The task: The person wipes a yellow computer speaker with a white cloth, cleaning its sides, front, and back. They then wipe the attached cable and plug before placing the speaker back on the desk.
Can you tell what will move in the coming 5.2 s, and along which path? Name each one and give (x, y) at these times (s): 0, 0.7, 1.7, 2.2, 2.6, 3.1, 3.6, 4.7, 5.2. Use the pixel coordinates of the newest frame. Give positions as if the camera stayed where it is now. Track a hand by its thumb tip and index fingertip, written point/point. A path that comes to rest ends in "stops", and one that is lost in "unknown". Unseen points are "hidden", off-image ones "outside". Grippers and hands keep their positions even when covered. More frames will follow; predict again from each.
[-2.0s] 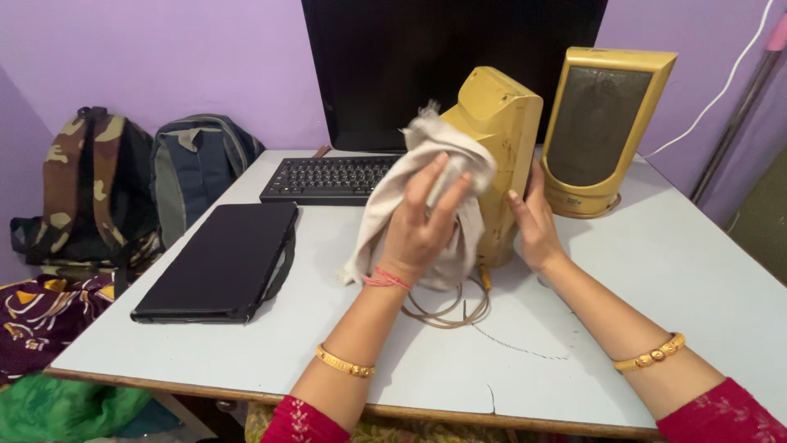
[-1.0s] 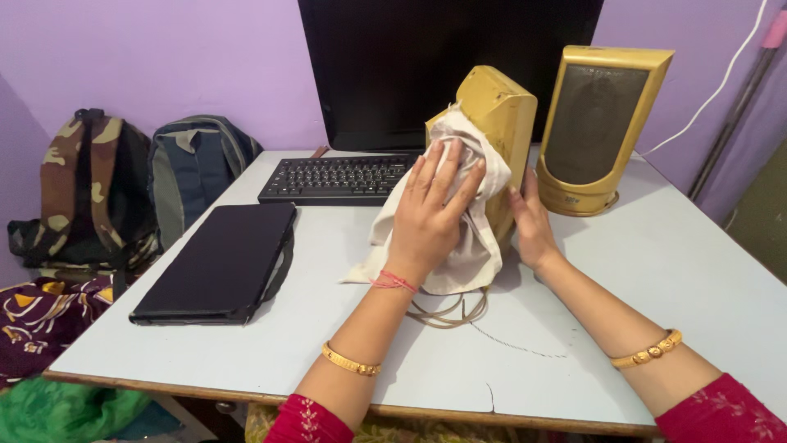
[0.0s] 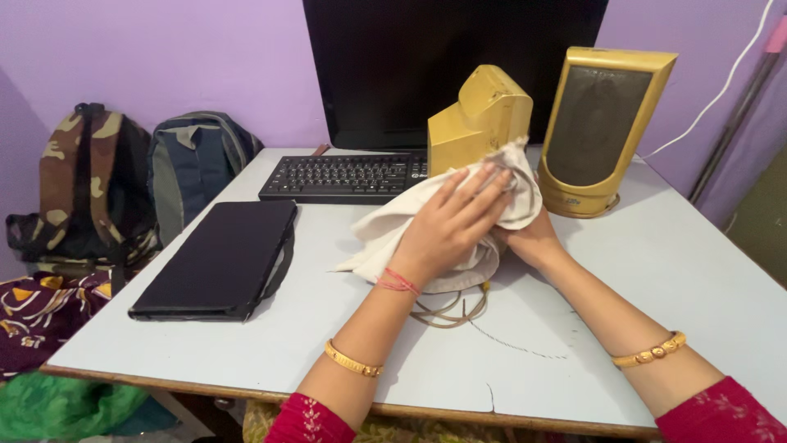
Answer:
yellow computer speaker: (482, 148) (493, 151) (503, 149) (478, 176) (485, 167) (476, 180) (472, 218) (482, 192) (479, 175)
white cloth: (443, 221) (453, 219) (453, 215) (410, 195) (423, 196) (423, 192) (437, 152) (442, 174) (430, 199)
left hand: (485, 219)/(508, 191) (473, 205)/(494, 168) (470, 199)/(480, 160) (415, 172)/(426, 147) (489, 182)/(504, 154) (420, 119)/(421, 101) (543, 86)/(527, 88) (479, 148)/(482, 97) (472, 180)/(458, 138)
right hand: (482, 224)/(504, 168) (500, 232)/(506, 168) (483, 211)/(543, 152) (478, 237)/(509, 155) (480, 245)/(509, 159) (481, 243)/(510, 155) (486, 243)/(509, 155) (478, 242)/(504, 154) (479, 240)/(507, 156)

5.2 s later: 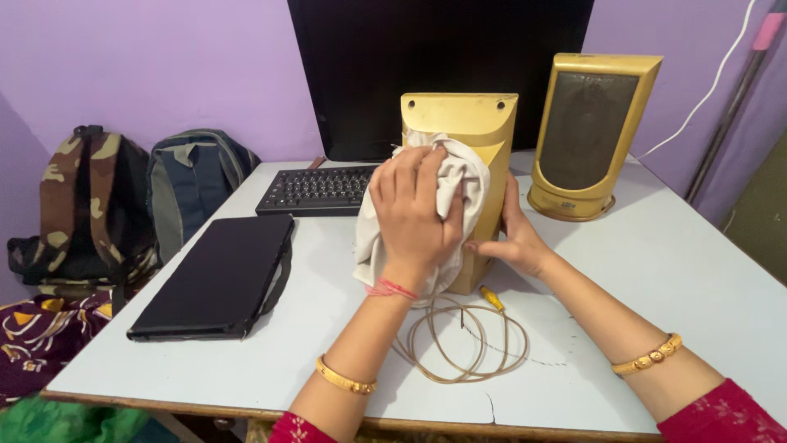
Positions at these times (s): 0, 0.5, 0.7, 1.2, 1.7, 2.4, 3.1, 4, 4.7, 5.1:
yellow computer speaker: (470, 185) (471, 183) (463, 184) (472, 179) (474, 177) (475, 177) (467, 169) (467, 164) (471, 162) (465, 158)
white cloth: (421, 212) (409, 213) (391, 228) (402, 242) (403, 248) (401, 252) (401, 247) (391, 256) (394, 236) (390, 241)
left hand: (461, 191)/(445, 151) (459, 195)/(441, 150) (418, 200)/(397, 155) (442, 224)/(411, 171) (449, 225)/(422, 186) (442, 227)/(425, 186) (447, 227)/(405, 172) (467, 263)/(410, 202) (467, 260)/(448, 183) (449, 230)/(461, 179)
right hand: (473, 249)/(497, 164) (469, 249)/(499, 164) (456, 244)/(496, 164) (472, 234)/(513, 158) (472, 233)/(515, 157) (472, 232)/(520, 158) (468, 238)/(512, 162) (467, 220)/(509, 159) stops

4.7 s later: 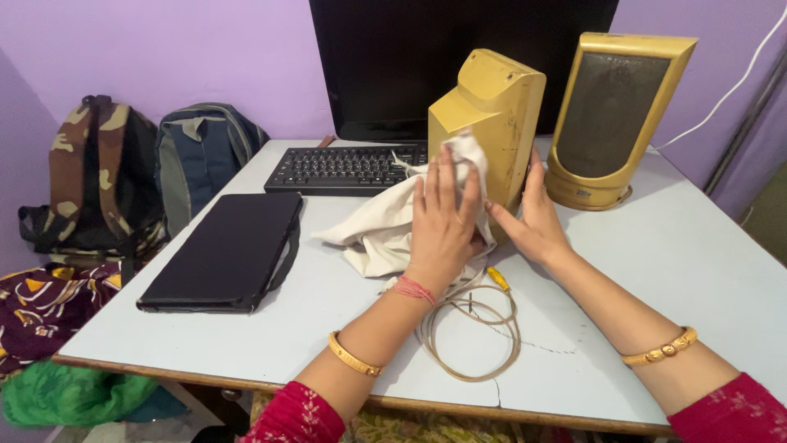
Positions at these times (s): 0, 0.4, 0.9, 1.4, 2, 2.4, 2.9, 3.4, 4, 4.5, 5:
yellow computer speaker: (492, 141) (486, 137) (477, 131) (455, 145) (453, 147) (458, 158) (480, 173) (502, 164) (506, 164) (505, 156) (503, 154)
white cloth: (408, 215) (404, 219) (414, 218) (394, 218) (394, 227) (388, 229) (396, 234) (418, 240) (417, 240) (422, 236) (423, 233)
left hand: (482, 243)/(468, 162) (465, 211)/(482, 158) (479, 231)/(502, 174) (453, 189)/(405, 134) (455, 204)/(401, 151) (432, 194)/(414, 172) (433, 200)/(431, 190) (489, 254)/(446, 147) (473, 249)/(448, 160) (496, 249)/(445, 166) (500, 250)/(447, 162)
right hand: (487, 204)/(531, 138) (486, 204)/(528, 139) (498, 194)/(514, 155) (501, 194)/(495, 170) (481, 204)/(491, 164) (504, 192)/(510, 161) (490, 215)/(510, 171) (510, 195)/(519, 172) (508, 199)/(529, 159) (501, 194)/(533, 157) (494, 192)/(534, 160)

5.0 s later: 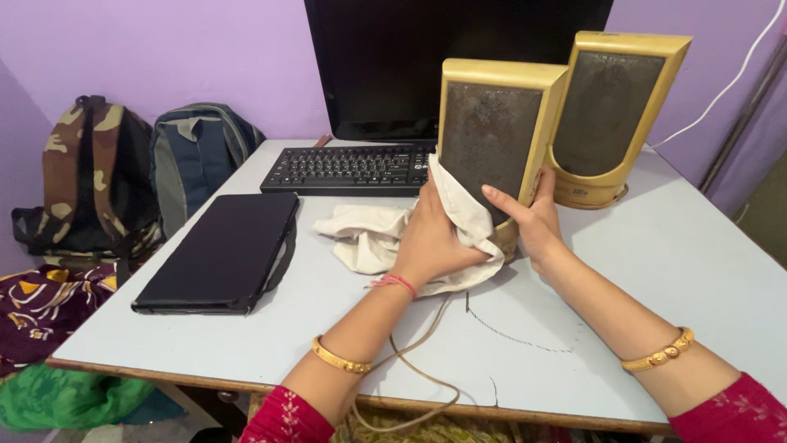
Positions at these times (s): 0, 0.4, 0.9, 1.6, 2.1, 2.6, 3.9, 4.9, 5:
yellow computer speaker: (497, 154) (495, 153) (512, 158) (512, 163) (506, 171) (501, 198) (493, 199) (530, 202) (526, 203)
white cloth: (418, 234) (415, 234) (419, 237) (415, 227) (428, 232) (412, 237) (401, 241) (427, 256) (419, 253)
left hand: (495, 250)/(441, 162) (497, 248)/(428, 165) (483, 246)/(450, 176) (468, 203)/(447, 162) (498, 269)/(546, 238) (462, 221)/(452, 182) (442, 197)/(453, 205) (479, 234)/(486, 202) (458, 212)/(453, 195)
right hand: (488, 191)/(528, 159) (483, 194)/(531, 160) (509, 188)/(530, 160) (522, 164)/(521, 168) (530, 174)/(482, 187) (526, 167)/(481, 186) (505, 181)/(524, 158) (550, 187)/(566, 160) (508, 234)/(539, 178)

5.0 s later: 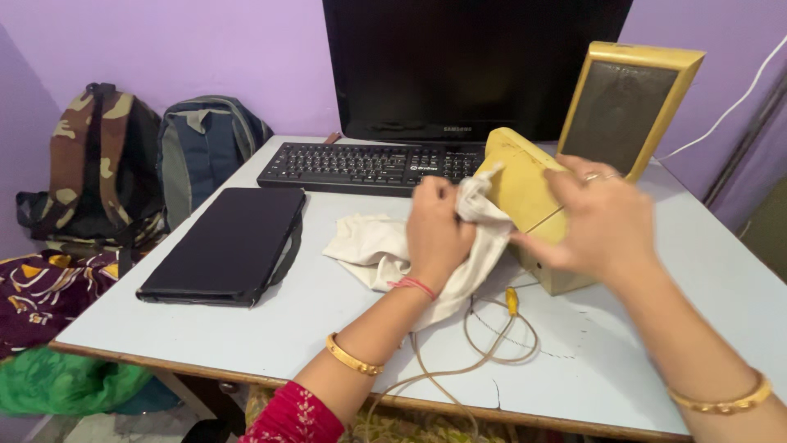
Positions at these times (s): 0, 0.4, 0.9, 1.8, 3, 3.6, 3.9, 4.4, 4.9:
yellow computer speaker: (539, 207) (547, 205) (584, 213) (570, 237) (546, 236) (555, 226) (545, 225) (537, 218) (517, 214)
white cloth: (428, 252) (428, 248) (432, 239) (460, 245) (447, 256) (450, 259) (441, 256) (441, 255) (429, 248)
left hand: (469, 213)/(465, 196) (452, 203)/(455, 191) (468, 211)/(474, 175) (558, 272)/(575, 228) (530, 261)/(550, 209) (535, 250)/(530, 226) (524, 255)/(521, 212) (507, 235)/(507, 197) (498, 227)/(465, 172)
right hand: (519, 237)/(553, 182) (548, 253)/(574, 172) (607, 215)/(633, 174) (594, 178)/(567, 194) (574, 191)/(558, 199) (554, 233)/(572, 150) (526, 255)/(565, 153) (543, 227)/(567, 151) (560, 214)/(572, 157)

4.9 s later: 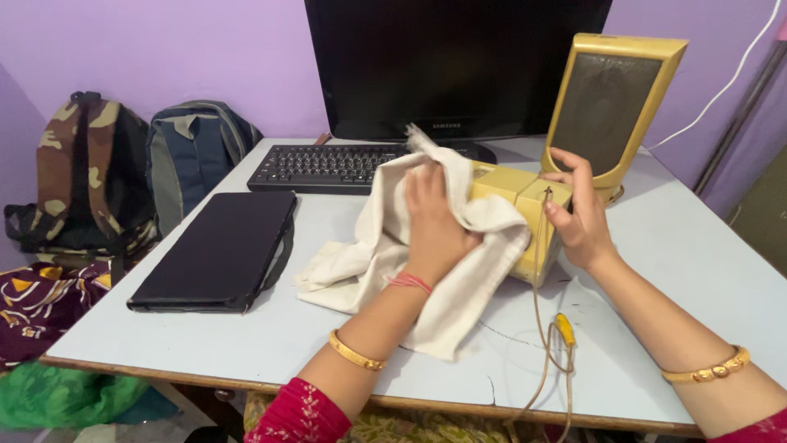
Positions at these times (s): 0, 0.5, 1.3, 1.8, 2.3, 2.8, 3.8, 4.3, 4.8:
yellow computer speaker: (507, 209) (530, 215) (509, 217) (487, 216) (487, 214) (490, 219) (442, 183) (442, 170) (455, 159)
white cloth: (421, 246) (427, 259) (414, 238) (393, 207) (384, 221) (407, 220) (364, 205) (364, 185) (388, 168)
left hand: (488, 223)/(454, 169) (519, 257)/(522, 195) (450, 185)/(435, 160) (399, 155)/(402, 128) (419, 182)/(417, 153) (460, 186)/(458, 156) (319, 166)/(339, 159) (329, 149)/(342, 132) (390, 132)/(364, 110)
right hand: (548, 207)/(559, 150) (545, 212)/(554, 153) (545, 210)/(553, 152) (542, 212)/(550, 154) (543, 211)/(551, 153) (519, 228)/(537, 156) (481, 235)/(512, 177) (483, 240)/(522, 169) (479, 248)/(521, 170)

